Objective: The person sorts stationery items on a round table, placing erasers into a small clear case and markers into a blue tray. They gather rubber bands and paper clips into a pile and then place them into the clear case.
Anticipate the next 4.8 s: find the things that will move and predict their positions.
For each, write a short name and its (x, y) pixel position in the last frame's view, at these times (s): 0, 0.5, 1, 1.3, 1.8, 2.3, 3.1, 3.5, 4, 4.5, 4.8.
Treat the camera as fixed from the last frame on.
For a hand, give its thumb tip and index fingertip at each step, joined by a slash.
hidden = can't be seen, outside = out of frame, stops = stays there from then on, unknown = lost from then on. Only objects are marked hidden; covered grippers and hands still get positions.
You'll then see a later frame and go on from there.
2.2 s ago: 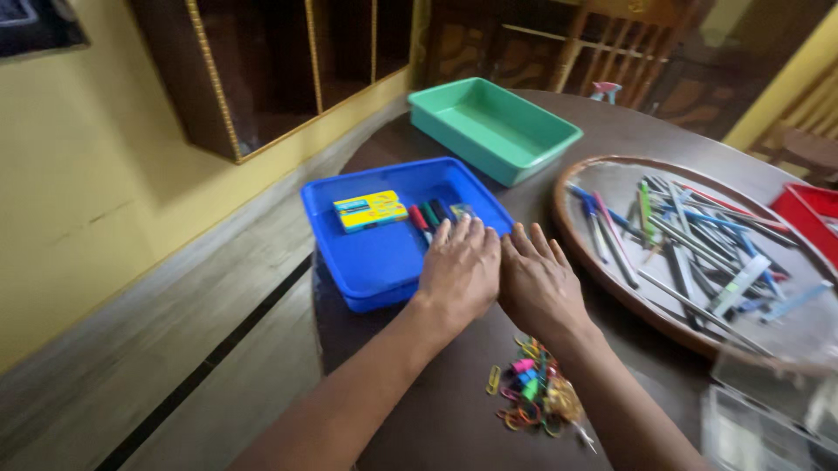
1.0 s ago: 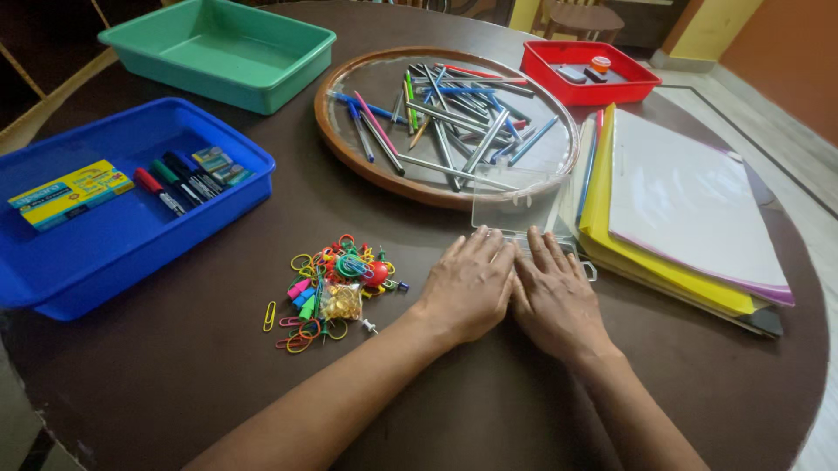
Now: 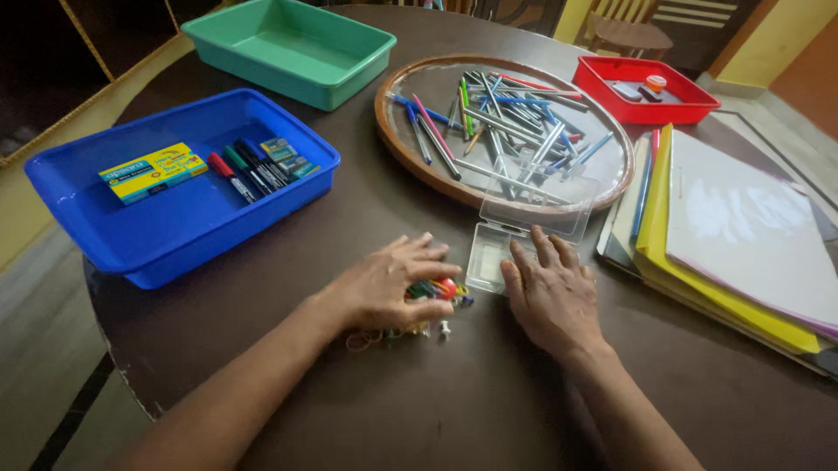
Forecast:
clear plastic compartment case: (526, 234) (522, 232) (480, 224) (458, 222) (450, 224) (448, 224) (424, 229) (418, 224) (418, 221) stops
pile of colorful rubber bands, clips and pins: (422, 301) (440, 326) (445, 346) (442, 346) (431, 350) (421, 339) (417, 336) (427, 332) (409, 328) stops
left hand: (449, 317)/(458, 272) (458, 346)/(470, 299) (462, 369)/(472, 335) (460, 369)/(466, 337) (469, 350)/(461, 336) (423, 316)/(425, 302) (386, 338)/(353, 277) (432, 366)/(404, 291) (439, 405)/(432, 374) (436, 283)/(416, 274) (405, 237)/(398, 226)
right hand: (506, 267)/(516, 241) (507, 261)/(516, 239) (473, 259)/(480, 236) (458, 259)/(462, 235) (456, 261)/(458, 236) (453, 270)/(453, 245) (465, 263)/(469, 235) (461, 281)/(461, 250) (447, 287)/(437, 262) (450, 266)/(427, 252) (414, 234)/(411, 215)

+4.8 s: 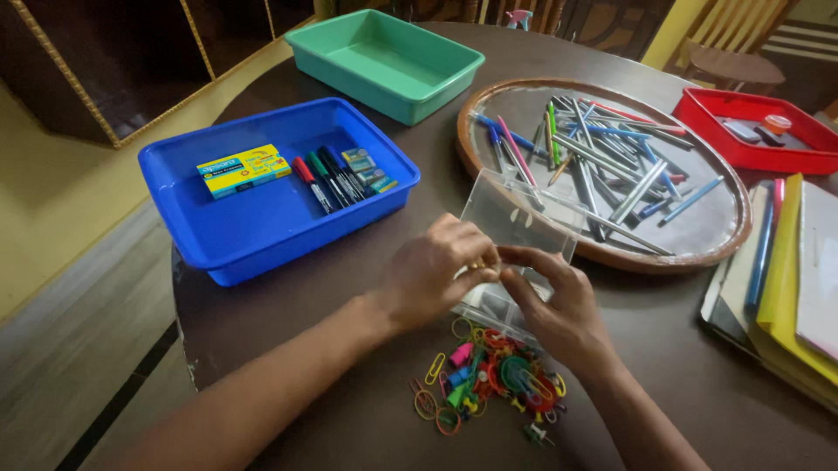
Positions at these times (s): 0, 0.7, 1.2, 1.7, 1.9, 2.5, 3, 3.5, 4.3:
red push pin: hidden hidden hidden hidden hidden (544, 363) (540, 360) (524, 319) (503, 263)
left hand: (496, 277)/(489, 264) (469, 268)/(468, 259) (464, 276)/(467, 266) (508, 326)/(499, 305) (516, 391)/(517, 350) (515, 354)/(525, 343) (511, 341)/(508, 337) (539, 360)/(528, 319) (491, 270)/(493, 262)
right hand: (504, 273)/(500, 252) (482, 294)/(485, 251) (476, 297)/(481, 258) (536, 324)/(534, 304) (542, 388)/(542, 360) (547, 374)/(536, 337) (535, 369)/(535, 348) (540, 340)/(531, 322) (509, 268)/(514, 260)

